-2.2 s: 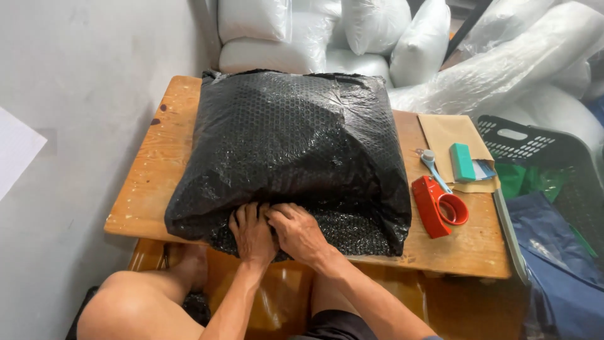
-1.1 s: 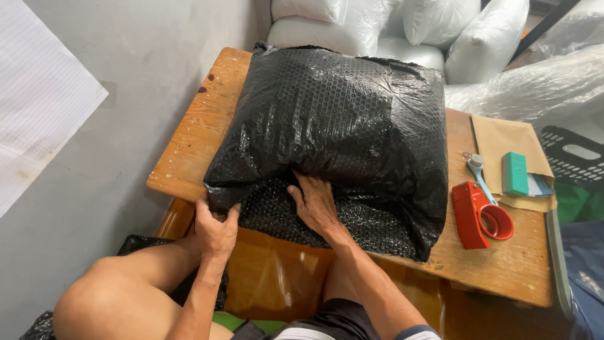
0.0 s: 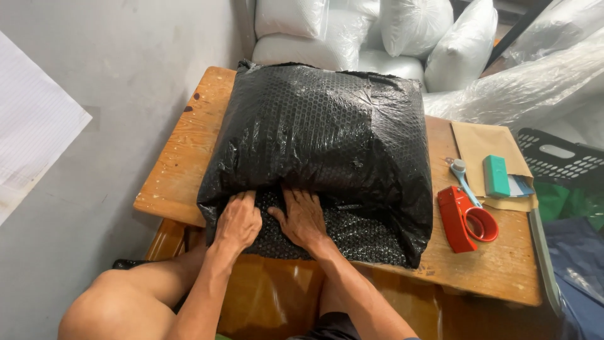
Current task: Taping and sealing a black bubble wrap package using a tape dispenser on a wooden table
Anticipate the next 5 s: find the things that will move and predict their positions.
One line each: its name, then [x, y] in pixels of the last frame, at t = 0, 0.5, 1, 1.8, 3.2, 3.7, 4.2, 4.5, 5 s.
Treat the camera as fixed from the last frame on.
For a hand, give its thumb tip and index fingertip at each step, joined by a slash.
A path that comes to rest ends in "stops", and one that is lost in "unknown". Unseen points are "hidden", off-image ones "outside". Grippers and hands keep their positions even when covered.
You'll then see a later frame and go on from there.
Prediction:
black bubble wrap package: [321, 161] [319, 153] [309, 151] [303, 156] [302, 160] [300, 153] [297, 154] [292, 150] [299, 154]
left hand: [252, 210]/[255, 195] [274, 197]/[258, 181] [275, 202]/[253, 185] [270, 206]/[248, 191] [270, 206]/[251, 201] [325, 212]/[320, 210] [393, 211]/[395, 205] [385, 211]/[388, 199] [365, 223]/[375, 198]
right hand: [271, 210]/[284, 181] [288, 209]/[291, 197] [312, 208]/[325, 185] [350, 206]/[370, 195] [333, 210]/[365, 196] [337, 218]/[361, 200] [393, 247]/[410, 239] [393, 250]/[395, 242] [377, 220]/[378, 210]

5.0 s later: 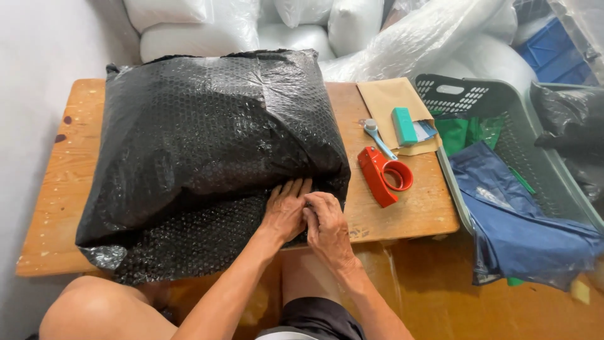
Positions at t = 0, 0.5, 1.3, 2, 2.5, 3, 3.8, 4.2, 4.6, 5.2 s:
black bubble wrap package: [212, 156] [226, 156] [234, 149] [234, 148] [241, 148] [240, 151] [244, 152] [233, 153] [235, 152] [228, 153]
left hand: [303, 209]/[306, 182] [241, 224]/[239, 203] [203, 230]/[194, 209] [142, 217]/[97, 206] [126, 212]/[115, 208] [135, 233]/[113, 230] [146, 264]/[123, 249] [139, 219]/[102, 207] [135, 205]/[114, 205] [230, 206]/[238, 204]
right hand: [305, 207]/[303, 197] [238, 201]/[239, 192] [187, 209]/[187, 200] [182, 191]/[194, 193] [158, 234]/[161, 222] [167, 224]/[156, 202] [164, 216]/[166, 196] [153, 223]/[157, 198] [228, 215]/[232, 202] [244, 209]/[245, 195]

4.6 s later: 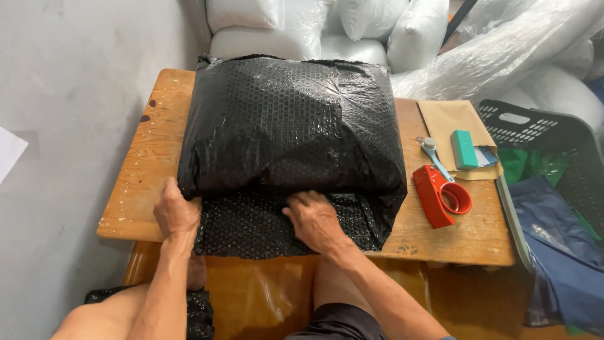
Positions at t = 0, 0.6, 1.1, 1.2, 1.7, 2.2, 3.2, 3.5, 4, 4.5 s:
black bubble wrap package: [293, 151] [288, 151] [280, 151] [280, 153] [275, 153] [282, 154] [285, 142] stops
left hand: [196, 189]/[179, 187] [283, 201]/[289, 201] [287, 207]/[292, 198] [288, 207]/[292, 199] [293, 211]/[296, 196] [311, 171]/[314, 173] [307, 173]/[306, 171] [303, 169]/[307, 164] [303, 167]/[304, 164] [305, 163]/[305, 166]
right hand: [282, 210]/[287, 198] [296, 206]/[299, 192] [306, 258]/[309, 232] [312, 256]/[310, 238] [321, 244]/[317, 238] [323, 235]/[319, 229] [320, 165]/[332, 163] [325, 162]/[330, 162] [320, 171]/[329, 162] [325, 165]/[329, 162]

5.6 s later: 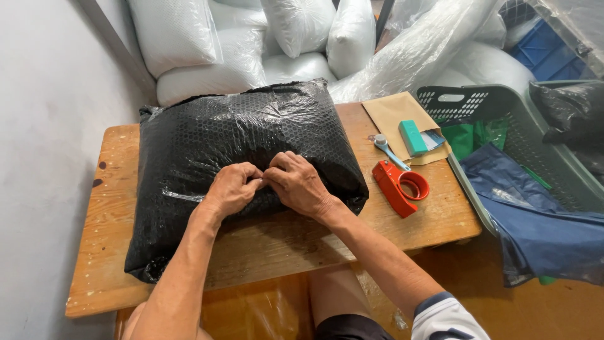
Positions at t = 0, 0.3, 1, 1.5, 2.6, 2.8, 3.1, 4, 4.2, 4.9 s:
black bubble wrap package: [240, 165] [238, 166] [237, 166] [223, 159] [263, 139] [262, 139] [230, 159] [232, 170] stops
piece of clear tape: hidden hidden hidden hidden [400, 253] [407, 252] [391, 248] [275, 180] [276, 179] [274, 186]
left hand: [260, 186]/[262, 185] [260, 184]/[262, 185] [261, 186]/[264, 186] [256, 186]/[252, 173] [250, 168]/[240, 164] [251, 168]/[241, 162] [260, 175]/[252, 169] [261, 186]/[260, 170] [262, 193]/[262, 169] [262, 183]/[262, 167]
right hand: [263, 175]/[268, 175] [287, 180]/[298, 197] [281, 175]/[284, 177] [270, 173]/[276, 173] [410, 253]/[414, 250] [414, 254]/[422, 254] [393, 257]/[407, 241] [284, 182]/[291, 162] [284, 181]/[292, 162] [281, 185]/[297, 167]

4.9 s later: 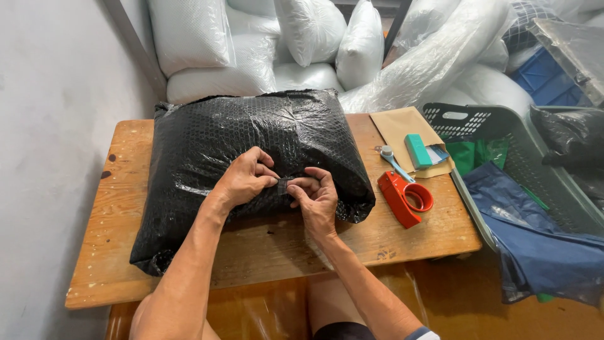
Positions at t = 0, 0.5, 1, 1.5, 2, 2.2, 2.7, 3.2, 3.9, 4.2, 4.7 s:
piece of clear tape: [284, 186] [284, 182] [285, 183] [287, 185] [283, 186] [282, 184] [282, 182] [278, 177] [277, 169] [284, 174] [284, 176]
left hand: [273, 183]/[273, 167] [276, 184]/[275, 168] [281, 191]/[275, 167] [277, 191]/[274, 171] [275, 188]/[274, 170] [276, 189]/[278, 174] [276, 188]/[276, 172] [273, 179]/[264, 161] [272, 169]/[256, 151] [277, 175]/[258, 151] [273, 177]/[257, 152]
right hand: [291, 186]/[308, 169] [289, 182]/[307, 170] [288, 185]/[306, 172] [285, 190]/[299, 161] [286, 187]/[290, 174] [285, 186]/[287, 176] [284, 181]/[287, 182] [281, 178]/[298, 169] [281, 165]/[300, 163] [282, 164]/[302, 163] [282, 172]/[300, 164]

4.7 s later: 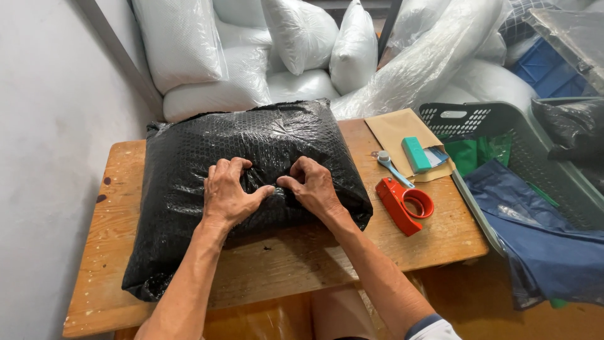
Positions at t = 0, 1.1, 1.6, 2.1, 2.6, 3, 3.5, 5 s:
left hand: [267, 191]/[249, 167] [310, 224]/[321, 202] [341, 210]/[343, 204] [347, 201]/[350, 198] [345, 202]/[348, 196] [343, 202]/[348, 198] [345, 201]/[348, 198] [344, 210]/[338, 212]
right hand: [275, 186]/[293, 177] [355, 232]/[369, 213] [362, 209]/[362, 207] [347, 222]/[353, 209] [351, 211]/[357, 202] [358, 209]/[352, 198] [350, 219]/[365, 202] [354, 214]/[353, 214]

